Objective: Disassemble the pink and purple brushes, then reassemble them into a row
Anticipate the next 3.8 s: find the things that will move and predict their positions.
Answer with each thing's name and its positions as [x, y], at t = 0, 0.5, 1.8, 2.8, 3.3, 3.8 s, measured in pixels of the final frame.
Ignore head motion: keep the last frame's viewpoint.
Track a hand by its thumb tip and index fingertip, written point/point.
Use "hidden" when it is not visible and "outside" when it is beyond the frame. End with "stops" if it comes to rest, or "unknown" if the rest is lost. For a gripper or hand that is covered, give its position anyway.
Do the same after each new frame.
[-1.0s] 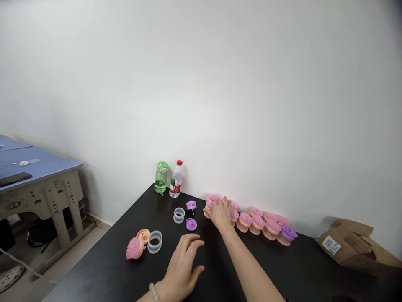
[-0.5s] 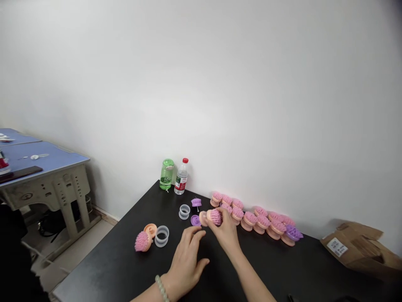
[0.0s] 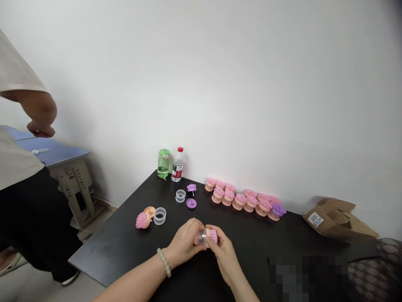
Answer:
pink bristle brush head: [212, 237] [211, 238] [214, 239] [202, 243] stops
clear plastic brush body ring: [202, 238] [199, 238] [202, 239] [197, 225] [199, 232] [187, 222]
peach round brush cap: hidden hidden [197, 238] [204, 231] [206, 240] hidden
left hand: [206, 246]/[204, 233] [205, 247]/[201, 235] [210, 252]/[205, 237] [202, 236]/[199, 218] [205, 237]/[197, 230] [186, 227]/[189, 215]
right hand: [206, 234]/[206, 227] [206, 243]/[208, 222] [209, 249]/[208, 232] [206, 241]/[209, 223] [205, 242]/[207, 230] unknown

